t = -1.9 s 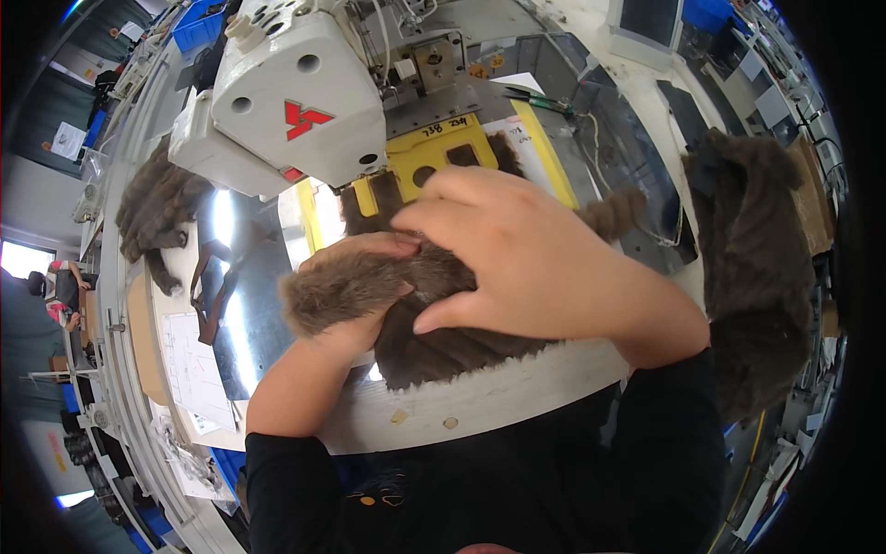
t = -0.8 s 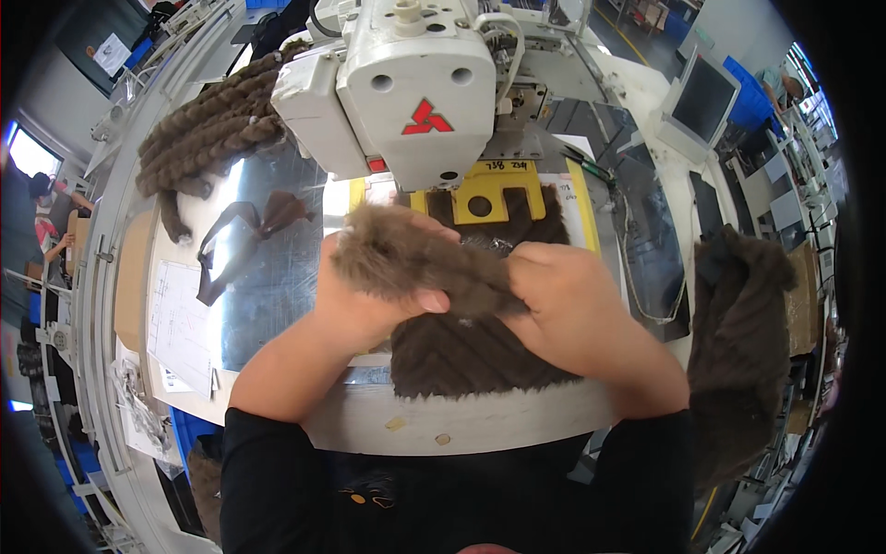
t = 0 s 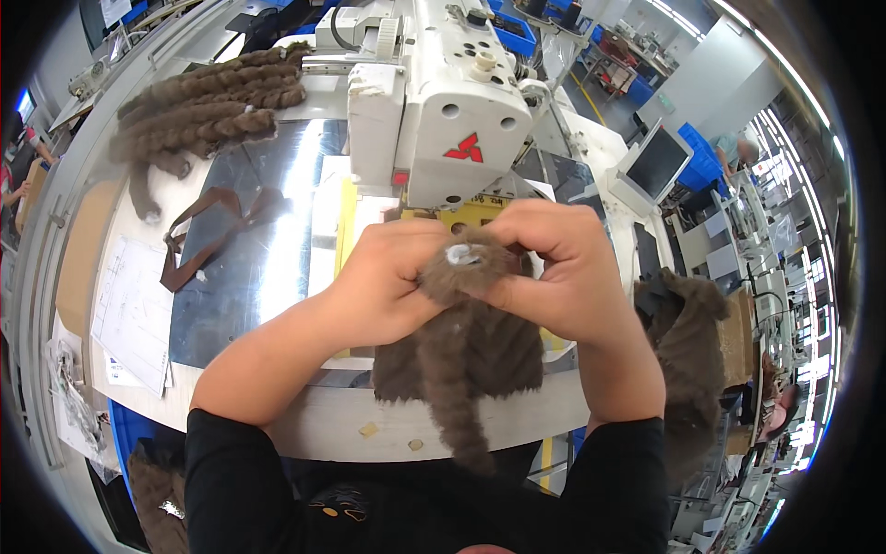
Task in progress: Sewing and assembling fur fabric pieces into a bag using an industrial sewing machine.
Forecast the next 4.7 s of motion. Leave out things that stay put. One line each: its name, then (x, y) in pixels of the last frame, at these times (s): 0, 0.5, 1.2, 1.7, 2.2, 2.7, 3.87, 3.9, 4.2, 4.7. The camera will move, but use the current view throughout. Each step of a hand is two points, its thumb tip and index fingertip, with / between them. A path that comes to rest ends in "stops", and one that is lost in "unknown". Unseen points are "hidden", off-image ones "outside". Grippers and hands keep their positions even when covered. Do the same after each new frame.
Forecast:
twisted brown fur handle strip: (446, 353) (462, 345) (443, 345) (439, 344) (430, 331) (430, 341) (430, 321) (430, 320) (429, 320) (420, 323)
left hand: (453, 288)/(467, 265) (479, 281)/(493, 247) (410, 286)/(436, 254) (408, 270)/(429, 241) (408, 258)/(423, 237) (406, 257)/(422, 238) (402, 269)/(411, 251) (403, 269)/(413, 251) (403, 270)/(413, 250) (392, 269)/(414, 240)
right hand: (469, 288)/(472, 254) (489, 217)/(486, 221) (431, 231)/(440, 208) (427, 225)/(433, 193) (441, 221)/(445, 216) (431, 218)/(445, 212) (449, 252)/(435, 242) stops

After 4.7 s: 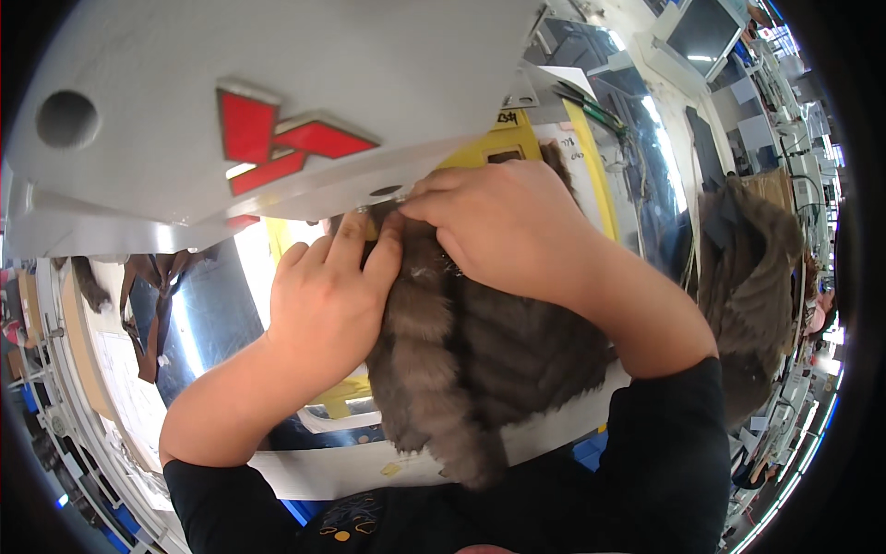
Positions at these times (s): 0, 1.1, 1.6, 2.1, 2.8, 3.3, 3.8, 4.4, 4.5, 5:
twisted brown fur handle strip: (426, 353) (453, 349) (464, 343) (461, 338) (418, 347) (398, 351) (401, 364) (402, 375) (405, 377) (411, 370)
brown fur panel with silver logo: (485, 312) (485, 312) (485, 312) (485, 312) (472, 299) (467, 305) (466, 310) (471, 316) (474, 318) (462, 307)
left hand: (367, 274)/(387, 220) (406, 318)/(433, 248) (406, 301)/(427, 224) (401, 285)/(411, 206) (356, 287)/(356, 192) (326, 290)/(344, 187) (337, 297)/(356, 195) (342, 310)/(367, 208) (345, 310)/(374, 210) (349, 312)/(367, 206)
right hand: (449, 221)/(423, 216) (464, 207)/(435, 202) (469, 180)/(450, 177) (447, 158)/(431, 140) (445, 216)/(400, 205) (427, 221)/(389, 212) (432, 234)/(394, 228) (447, 249)/(404, 246) (448, 248)/(404, 246) (443, 237)/(393, 230)

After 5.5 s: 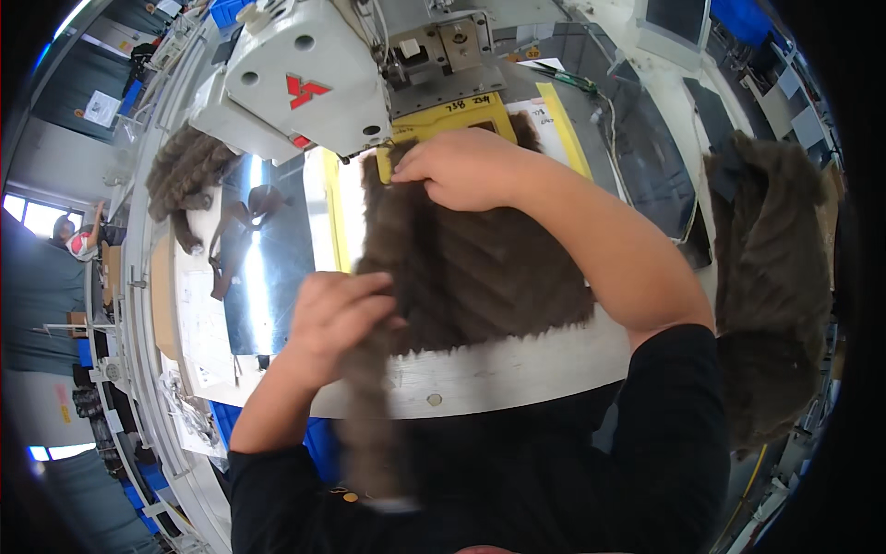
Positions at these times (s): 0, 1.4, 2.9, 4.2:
twisted brown fur handle strip: (371, 332) (325, 286) (332, 238) (384, 241)
left hand: (384, 321)/(384, 299) (379, 339)/(338, 358) (451, 274)/(429, 246) (463, 250)/(447, 186)
right hand: (438, 182)/(410, 179) (389, 356)/(384, 319) (450, 270)/(434, 229) (454, 162)/(460, 146)

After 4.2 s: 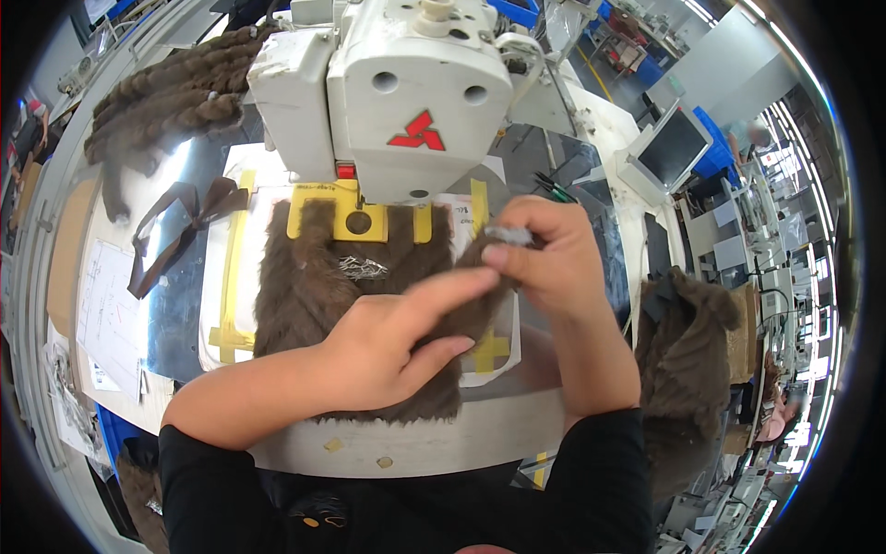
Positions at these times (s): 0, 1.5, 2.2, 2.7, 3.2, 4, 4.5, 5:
twisted brown fur handle strip: (381, 312) (369, 356) (370, 356) (378, 360) (384, 365) (376, 357) stops
left hand: (461, 342)/(472, 281) (388, 259)/(401, 241) (381, 262)/(393, 242) (387, 263)/(398, 242) stops
right hand: (480, 258)/(484, 242) (419, 217)/(421, 197) (424, 210)/(425, 191) (426, 214)/(430, 192) (429, 222)/(433, 195) (448, 236)/(421, 228) (444, 237)/(423, 230) (449, 233)/(430, 231)

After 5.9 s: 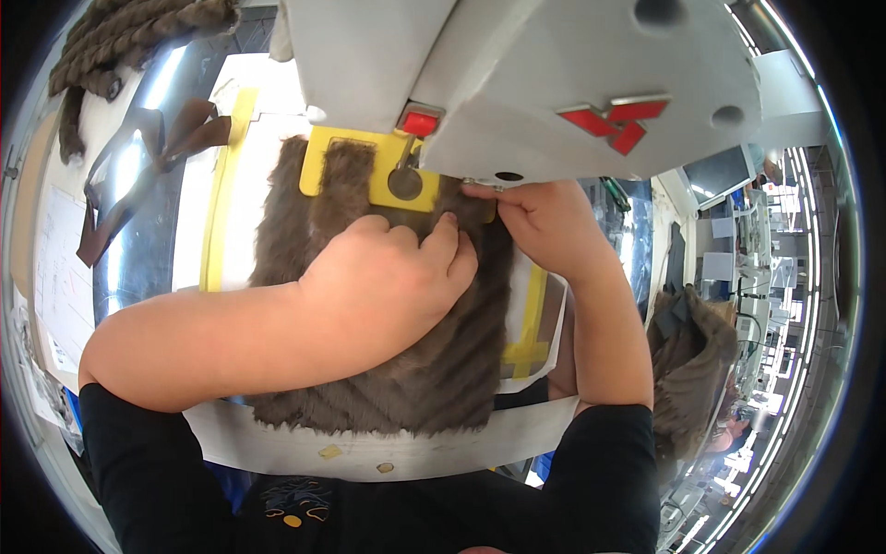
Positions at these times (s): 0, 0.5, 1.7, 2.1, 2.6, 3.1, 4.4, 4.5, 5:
twisted brown fur handle strip: (401, 360) (406, 361) (392, 319) (362, 312) (357, 312) (357, 336) (369, 334) (383, 346) (477, 337)
brown fur panel with silver logo: (385, 298) (385, 298) (373, 290) (385, 295) (385, 301) (380, 301) (370, 298) (377, 303) (469, 317)
left hand: (416, 287)/(449, 245) (421, 279)/(452, 236) (398, 230)/(429, 190) (385, 207)/(419, 174) (336, 210)/(410, 165) (337, 235)/(412, 181) (363, 362)/(348, 328) (367, 368)/(359, 332) (450, 355)/(455, 332)
right hand: (501, 204)/(472, 192) (509, 196)/(499, 190) (508, 184)/(492, 162) (481, 227)/(446, 203) (466, 223)/(437, 210) (460, 245)/(447, 243) (460, 260)/(428, 239) (464, 287)/(423, 265) (548, 281)/(554, 240)

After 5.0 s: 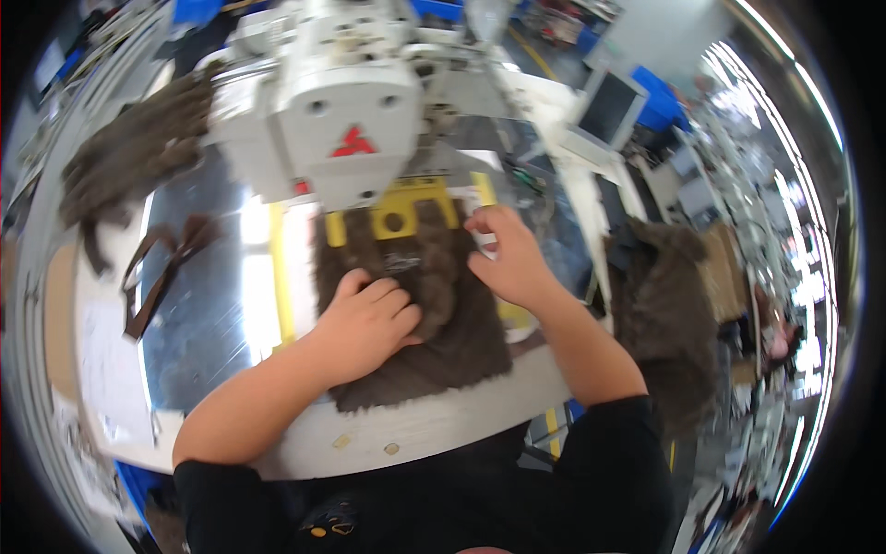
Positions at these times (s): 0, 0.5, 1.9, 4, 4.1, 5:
twisted brown fur handle strip: (426, 321) (428, 350) hidden hidden hidden hidden
brown fur panel with silver logo: (413, 307) (435, 346) (655, 295) hidden hidden (688, 345)
brown fur panel with black tabs: hidden hidden hidden outside outside (207, 408)
left hand: (412, 342)/(406, 322) (396, 380)/(409, 372) (408, 336)/(407, 302) (182, 541)/(176, 529) (179, 542)/(174, 530) (112, 470)/(59, 418)
right hand: (472, 264)/(462, 232) (466, 286)/(461, 274) (661, 240)/(679, 218) (504, 265)/(495, 245) (504, 265)/(495, 245) (439, 393)/(399, 310)

